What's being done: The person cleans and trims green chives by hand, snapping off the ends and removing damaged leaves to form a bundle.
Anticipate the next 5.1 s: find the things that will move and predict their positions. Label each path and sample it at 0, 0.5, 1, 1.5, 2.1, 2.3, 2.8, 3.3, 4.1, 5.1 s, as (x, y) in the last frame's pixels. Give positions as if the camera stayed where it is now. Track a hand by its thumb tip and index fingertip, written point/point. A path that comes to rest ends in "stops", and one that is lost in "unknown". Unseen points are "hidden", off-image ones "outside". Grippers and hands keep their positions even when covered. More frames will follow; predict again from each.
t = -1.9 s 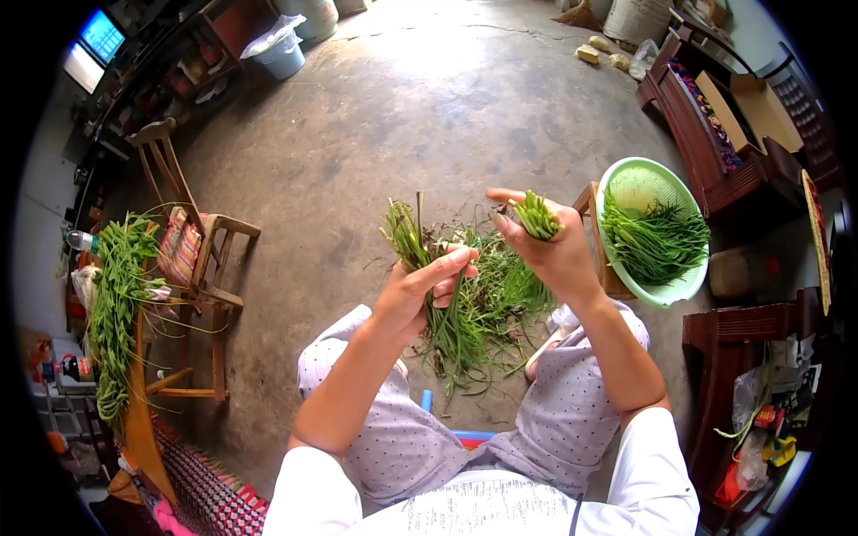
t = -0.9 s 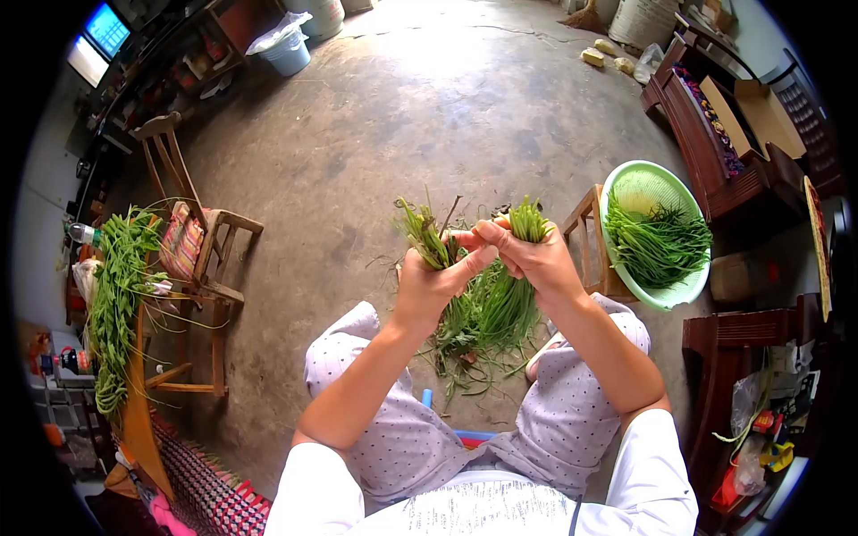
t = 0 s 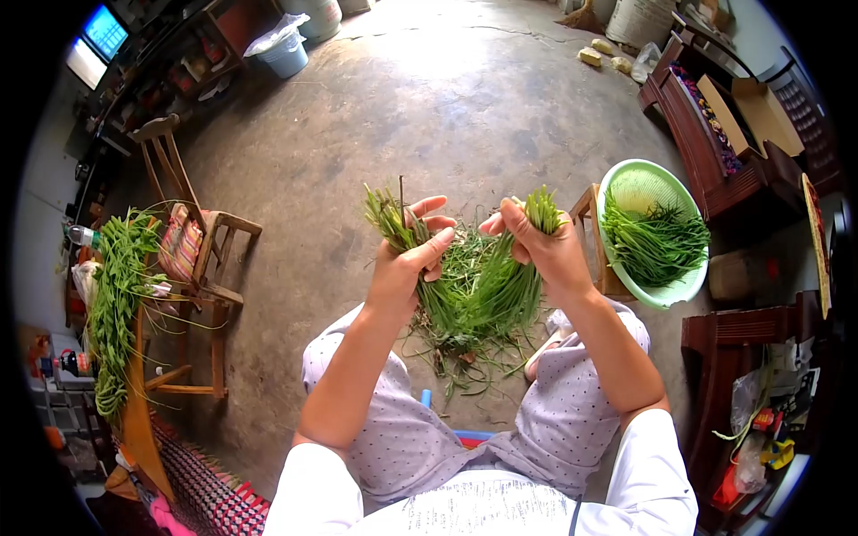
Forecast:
ragged bunch of untrimmed chives: (418, 261) (422, 285) (443, 290) (393, 292) (430, 267) (428, 265) (443, 275) (460, 268) (448, 276) (356, 276)
neat bundle of trimmed chives: (524, 260) (531, 243) (531, 246) (591, 219) (520, 263) (527, 257) (538, 237) (525, 249) (534, 249) (565, 235)
left hand: (443, 227)/(441, 211) (455, 274)/(475, 246) (489, 294)/(500, 280) (393, 236)/(406, 230) (468, 249)/(471, 239) (469, 245)/(472, 241) (483, 248)/(480, 249) (493, 256)/(493, 252) (457, 238)/(465, 237) (344, 227)/(354, 230)
right hand: (506, 205)/(497, 229) (532, 187)/(523, 214) (489, 221)/(488, 222) (605, 152)/(602, 154) (496, 213)/(490, 223) (507, 203)/(493, 218) (510, 204)/(527, 230) (486, 225)/(485, 221) (507, 207)/(508, 213) (558, 171)/(559, 185)

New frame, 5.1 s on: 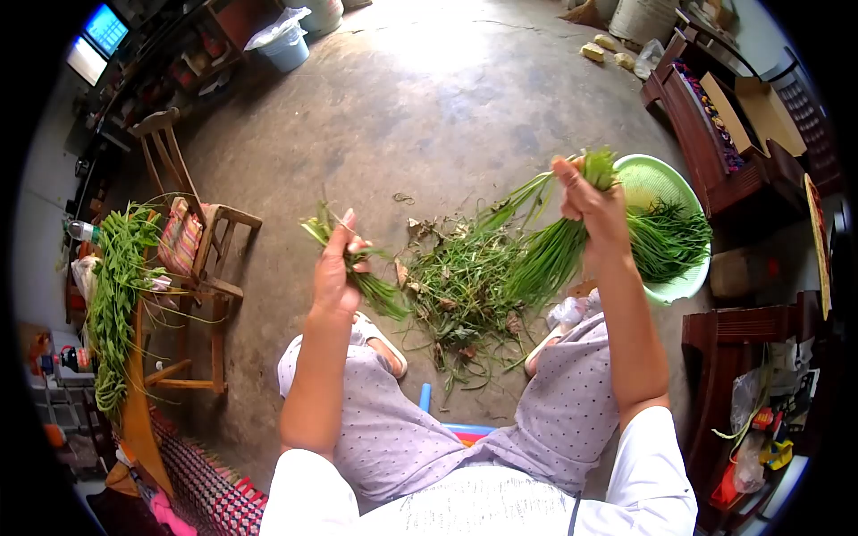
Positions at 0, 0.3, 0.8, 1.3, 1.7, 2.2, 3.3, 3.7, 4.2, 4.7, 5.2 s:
ragged bunch of untrimmed chives: (355, 268) (417, 273) (427, 266) (429, 279) (428, 282) (428, 270) (426, 270) (428, 270) (419, 267) (422, 226) (445, 240)
neat bundle of trimmed chives: (567, 228) (529, 241) (524, 246) (528, 243) (539, 233) (519, 249) (539, 232) (545, 232) (542, 231) (476, 288) (543, 237)
left hand: (343, 219)/(354, 222) (448, 244)/(458, 234) (466, 244)/(466, 233) (458, 247)/(469, 236) (456, 256)/(474, 250) (468, 248)/(467, 236) (460, 246)/(463, 239) (466, 249)/(469, 242) (425, 217)/(438, 215) (406, 209)/(425, 197) (461, 245)/(472, 227)
right hand: (560, 162)/(562, 177) (496, 194)/(508, 210) (480, 231)/(489, 232) (487, 235)/(479, 217) (502, 220)/(501, 218) (479, 225)/(482, 216) (504, 208)/(506, 208) (504, 209)/(504, 209) (512, 199)/(534, 217) (446, 259)/(459, 265) (509, 206)/(502, 205)

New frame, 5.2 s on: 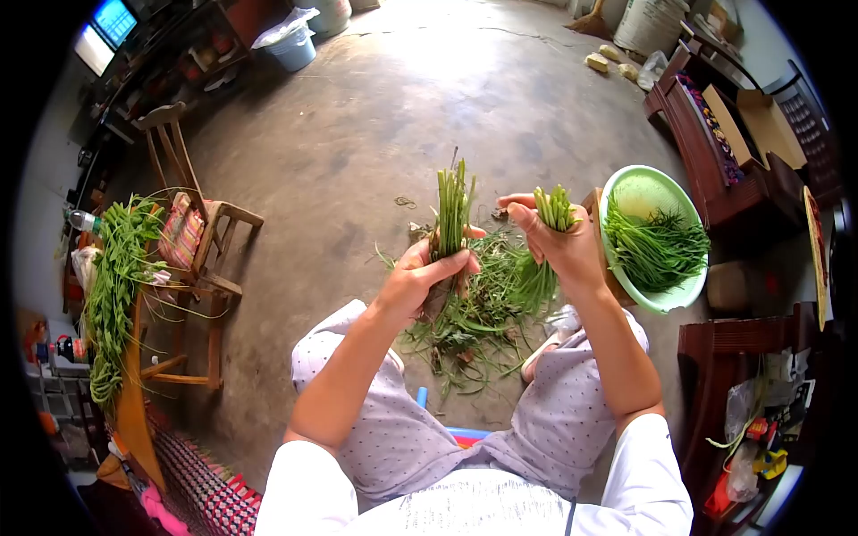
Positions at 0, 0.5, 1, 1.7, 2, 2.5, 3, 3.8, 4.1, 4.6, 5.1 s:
ragged bunch of untrimmed chives: (449, 244) (438, 251) (375, 261) (426, 248) (426, 252) (437, 253) (438, 260) (444, 265) (448, 269) (397, 271) (344, 258)
neat bundle of trimmed chives: (544, 244) (544, 246) (577, 246) (526, 255) (558, 235) (524, 262) (538, 244) (539, 251) (529, 265) (572, 233) (578, 228)
left hand: (465, 249)/(476, 232) (443, 222)/(457, 227) (374, 214)/(380, 218) (466, 241)/(465, 239) (462, 244)/(463, 242) (474, 250)/(474, 248) (464, 246)/(475, 252) (479, 268)/(490, 271) (478, 278)/(486, 279) (382, 253)/(392, 246) (277, 203)/(282, 183)
right hand: (512, 212)/(505, 212) (513, 208)/(515, 210) (599, 179)/(585, 179) (486, 235)/(492, 237) (534, 185)/(533, 187) (490, 230)/(491, 234) (507, 220)/(510, 216) (524, 196)/(534, 224) (508, 211)/(495, 214) (578, 165)/(568, 166) (584, 162)/(575, 164)

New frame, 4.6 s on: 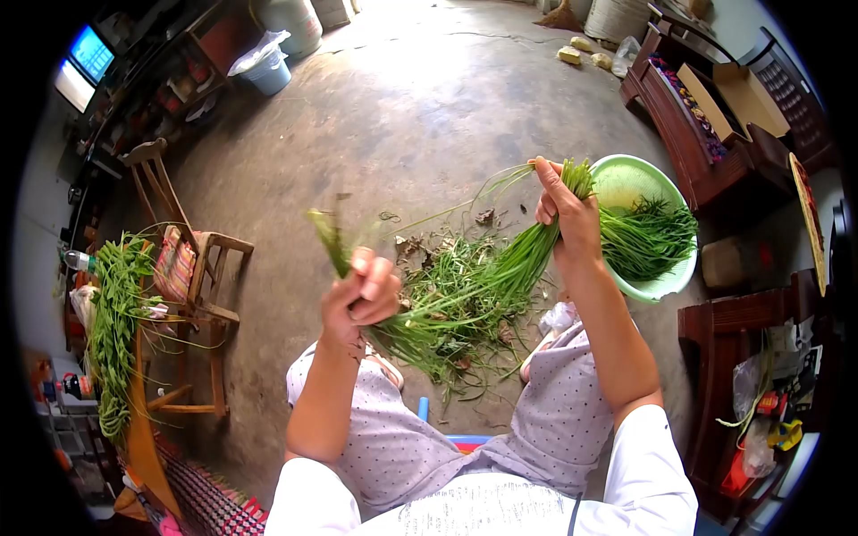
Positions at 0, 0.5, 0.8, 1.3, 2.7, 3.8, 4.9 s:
ragged bunch of untrimmed chives: (365, 292) (320, 283) (325, 265) (429, 267) (370, 277) (400, 263) (403, 271)
neat bundle of trimmed chives: (543, 234) (549, 229) (546, 232) (501, 258) (539, 249) (504, 262) (499, 257)
left hand: (349, 277)/(357, 269) (252, 236)/(254, 218) (323, 234)/(333, 222) (438, 270)/(460, 262) (348, 229)/(363, 230) (430, 244)/(436, 248) (446, 261)/(449, 257)
right hand: (542, 166)/(532, 167) (548, 161)/(540, 164) (517, 182)/(509, 172) (463, 232)/(460, 224) (567, 197)/(550, 204) (462, 237)/(459, 239) (460, 245)/(468, 246)

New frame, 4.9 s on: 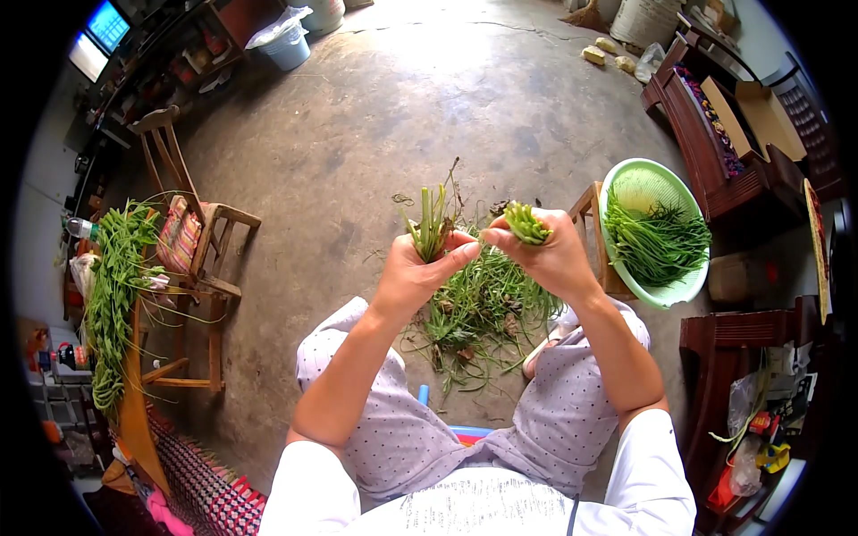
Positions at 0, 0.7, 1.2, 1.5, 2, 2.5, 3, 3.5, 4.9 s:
ragged bunch of untrimmed chives: (429, 255) (434, 255) (428, 254) (440, 258) (455, 261) (448, 261) (376, 253) (388, 261) (459, 257)
neat bundle of trimmed chives: (530, 248) (528, 261) (548, 243) (522, 262) (528, 252) (530, 253) (572, 241) (560, 244) (536, 248)
left hand: (475, 247)/(477, 244) (476, 251)/(478, 247) (464, 243)/(473, 246) (477, 256)/(483, 250) (493, 268)/(497, 260) (464, 227)/(484, 241) (355, 211)/(371, 216) (398, 221)/(400, 222) (476, 255)/(499, 248)
right hand: (491, 232)/(497, 234) (488, 236)/(489, 240) (507, 224)/(504, 216) (488, 238)/(482, 241) (493, 220)/(502, 218) (498, 215)/(494, 218) (585, 176)/(567, 179) (536, 192)/(535, 192) (502, 214)/(515, 228)

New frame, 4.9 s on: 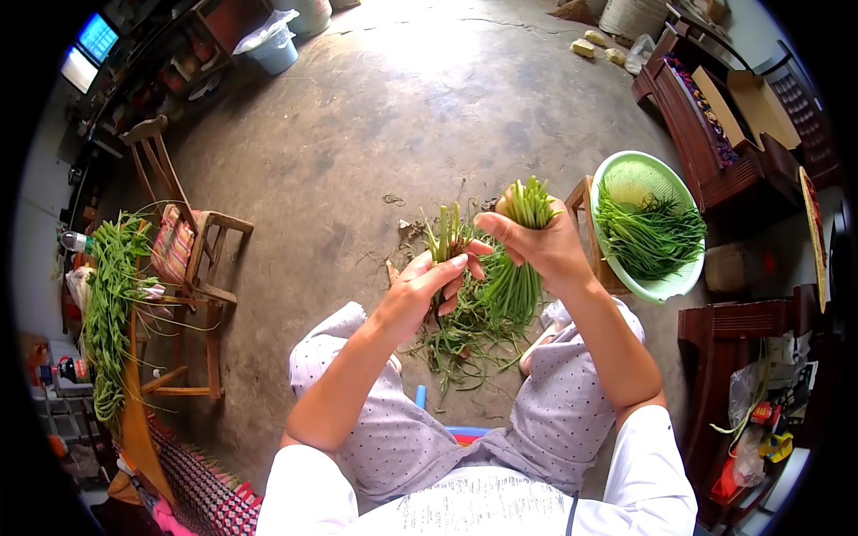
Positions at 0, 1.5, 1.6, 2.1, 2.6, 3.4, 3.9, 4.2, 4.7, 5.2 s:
ragged bunch of untrimmed chives: (444, 260) (442, 253) (436, 254) (394, 256) (416, 259) (415, 259) (413, 258) (413, 256) (407, 256) (398, 251)
neat bundle of trimmed chives: (521, 249) (492, 265) (503, 257) (537, 250) (513, 258) (523, 241) (523, 243) (515, 247) (521, 244) (514, 247)
left hand: (461, 258)/(485, 250) (453, 243)/(460, 231) (455, 245)/(465, 239) (407, 226)/(407, 239) (454, 244)/(457, 246) (451, 249)/(456, 252) (455, 252)/(456, 249) (454, 250)/(455, 248) (445, 243)/(447, 241) (435, 237)/(440, 235)
right hand: (485, 215)/(499, 229) (454, 243)/(456, 238) (467, 226)/(466, 226) (521, 187)/(516, 188) (479, 209)/(481, 216) (485, 211)/(485, 196) (486, 204)/(488, 214) (476, 214)/(483, 221) (480, 222)/(475, 191) (481, 217)/(482, 226)

